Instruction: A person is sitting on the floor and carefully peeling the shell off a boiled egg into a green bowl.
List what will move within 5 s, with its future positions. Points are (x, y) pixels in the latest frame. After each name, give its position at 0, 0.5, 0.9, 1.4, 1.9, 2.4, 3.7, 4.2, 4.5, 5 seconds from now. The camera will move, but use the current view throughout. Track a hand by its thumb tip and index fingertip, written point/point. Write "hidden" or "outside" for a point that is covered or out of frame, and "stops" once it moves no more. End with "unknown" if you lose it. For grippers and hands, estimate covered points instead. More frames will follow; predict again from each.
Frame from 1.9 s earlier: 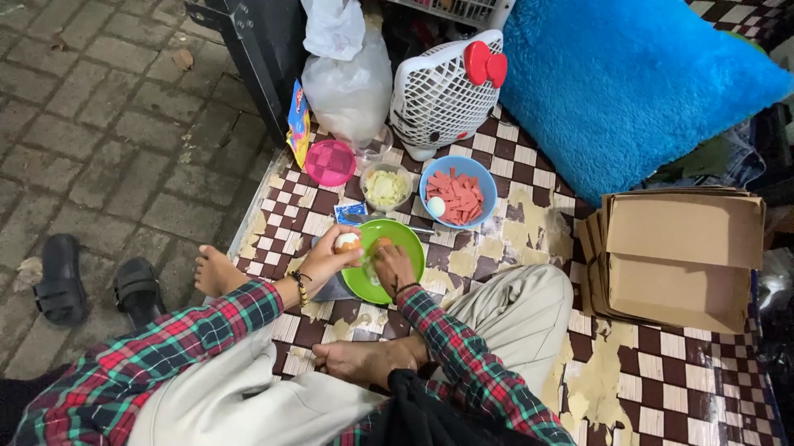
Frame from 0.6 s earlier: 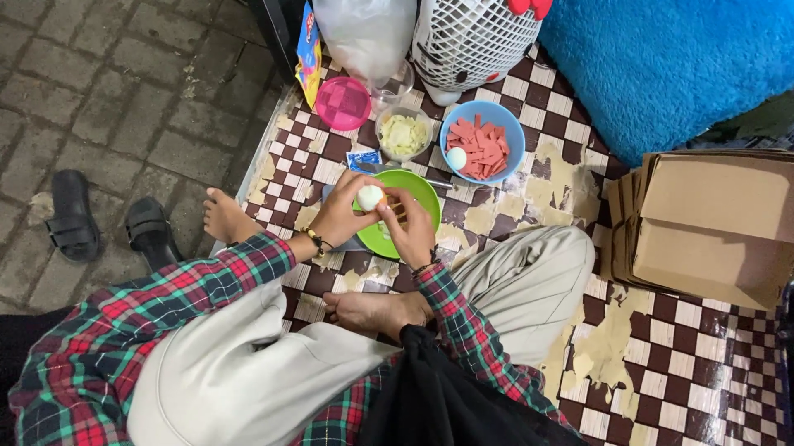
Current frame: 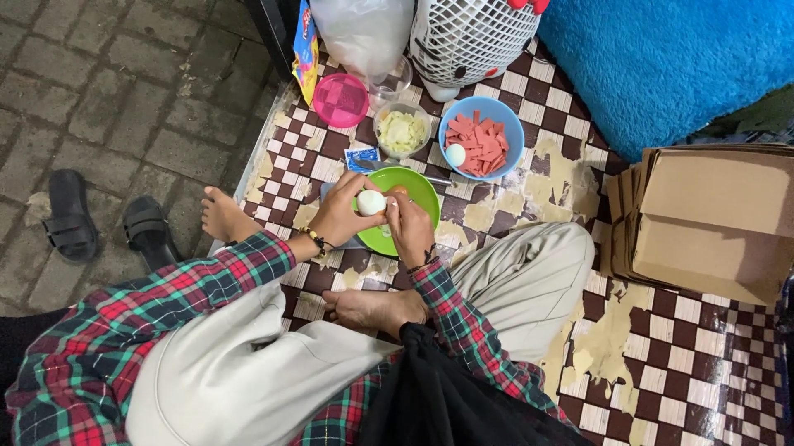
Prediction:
right hand: (394, 202)/(385, 197) (386, 201)/(382, 196) (393, 200)/(386, 198) (391, 199)/(385, 193) (409, 203)/(398, 192) (394, 201)/(386, 198) (395, 200)/(391, 194) (403, 199)/(394, 194) (404, 200)/(400, 185) (395, 197)/(389, 199)

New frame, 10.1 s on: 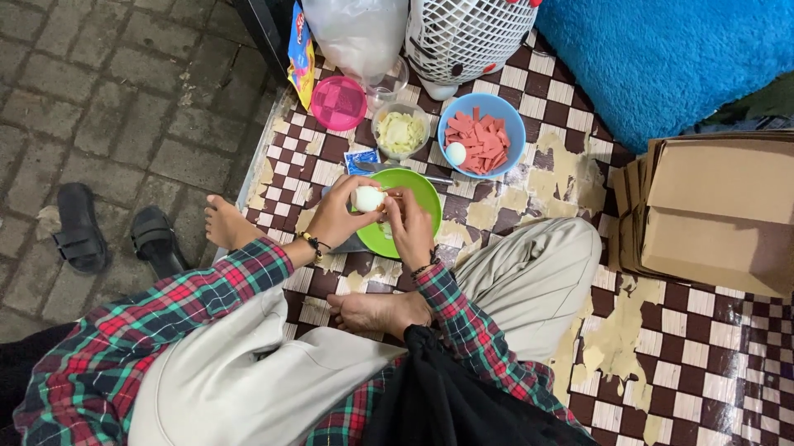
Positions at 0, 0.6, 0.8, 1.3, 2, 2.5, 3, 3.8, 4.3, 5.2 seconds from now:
left hand: (379, 213)/(378, 182) (383, 214)/(378, 181) (382, 213)/(378, 180) (381, 215)/(380, 184) (382, 209)/(375, 191) (378, 208)/(374, 190) (376, 206)/(372, 191) (374, 201)/(370, 184) (376, 213)/(373, 204) (384, 221)/(386, 195)
right hand: (388, 200)/(386, 193) (390, 201)/(395, 189) (390, 202)/(391, 192) (394, 200)/(393, 195) (390, 203)/(392, 192) (408, 201)/(410, 188) (534, 382)/(537, 398) (442, 253)/(457, 228) (402, 226)/(398, 223) (388, 199)/(390, 198)

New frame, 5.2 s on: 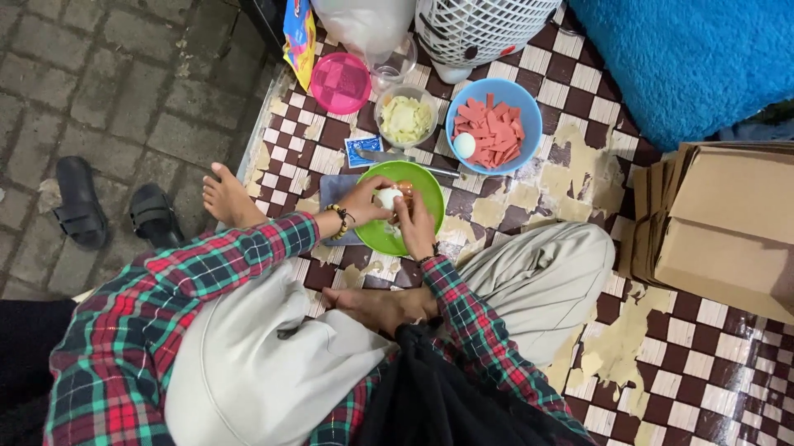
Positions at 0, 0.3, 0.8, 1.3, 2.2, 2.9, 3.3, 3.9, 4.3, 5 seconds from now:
partly peeled boiled egg: (390, 198) (398, 197) (416, 201) (414, 203) (386, 204) stops
left hand: (392, 215)/(394, 186) (396, 213)/(396, 179) (380, 213)/(390, 196) (371, 216)/(387, 219) (408, 236)/(400, 180) (391, 226)/(392, 190) (392, 222)/(389, 183) (393, 223)/(388, 183) (392, 223)/(389, 183) (400, 217)/(392, 187)
right hand: (397, 196)/(399, 193) (414, 188)/(405, 187) (435, 190)/(416, 195) (432, 193)/(414, 195) (391, 203)/(398, 187) (398, 199)/(392, 187) (398, 200)/(396, 185) (402, 198)/(397, 186) (400, 199)/(396, 186) (405, 199)/(402, 190)

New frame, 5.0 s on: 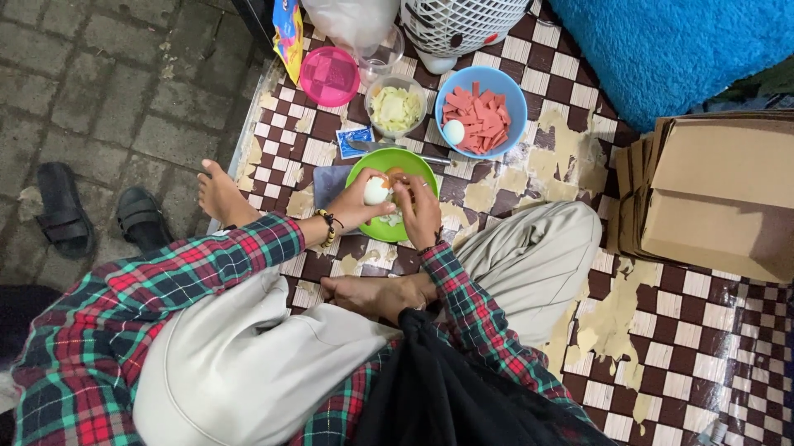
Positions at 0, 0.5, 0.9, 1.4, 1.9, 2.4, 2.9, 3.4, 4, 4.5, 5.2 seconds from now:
right hand: (399, 185)/(396, 178) (387, 197)/(389, 186) (394, 191)/(392, 188) (385, 192)/(391, 181) (387, 191)/(390, 183) (404, 183)/(400, 179) (389, 193)/(390, 185) (390, 190)/(387, 183) (392, 187)/(388, 181) (404, 177)/(404, 181) (391, 193)/(387, 184)

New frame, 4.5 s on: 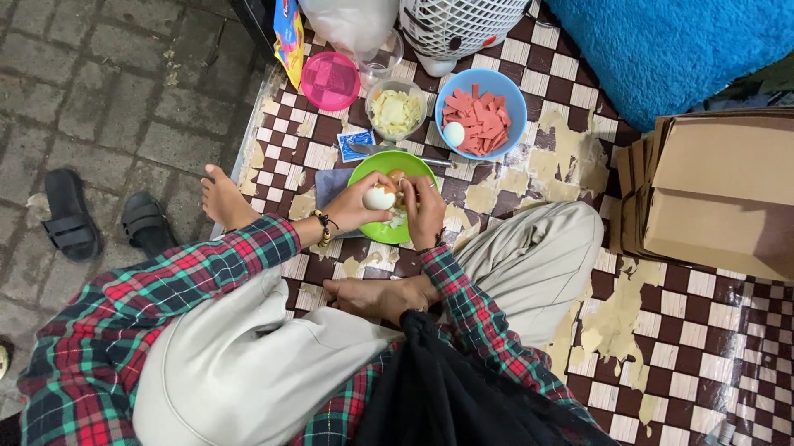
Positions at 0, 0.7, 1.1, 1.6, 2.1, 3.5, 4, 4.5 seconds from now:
left hand: (396, 218)/(396, 188) (396, 214)/(385, 187) (396, 214)/(384, 188) (397, 213)/(385, 188) (397, 213)/(385, 189) (394, 206)/(392, 171) (393, 206)/(391, 173) (393, 207)/(392, 166)
right hand: (403, 181)/(403, 184) (390, 196)/(387, 188) (389, 197)/(385, 192) (391, 195)/(387, 190) (390, 194)/(387, 189) (404, 182)/(398, 177) stops

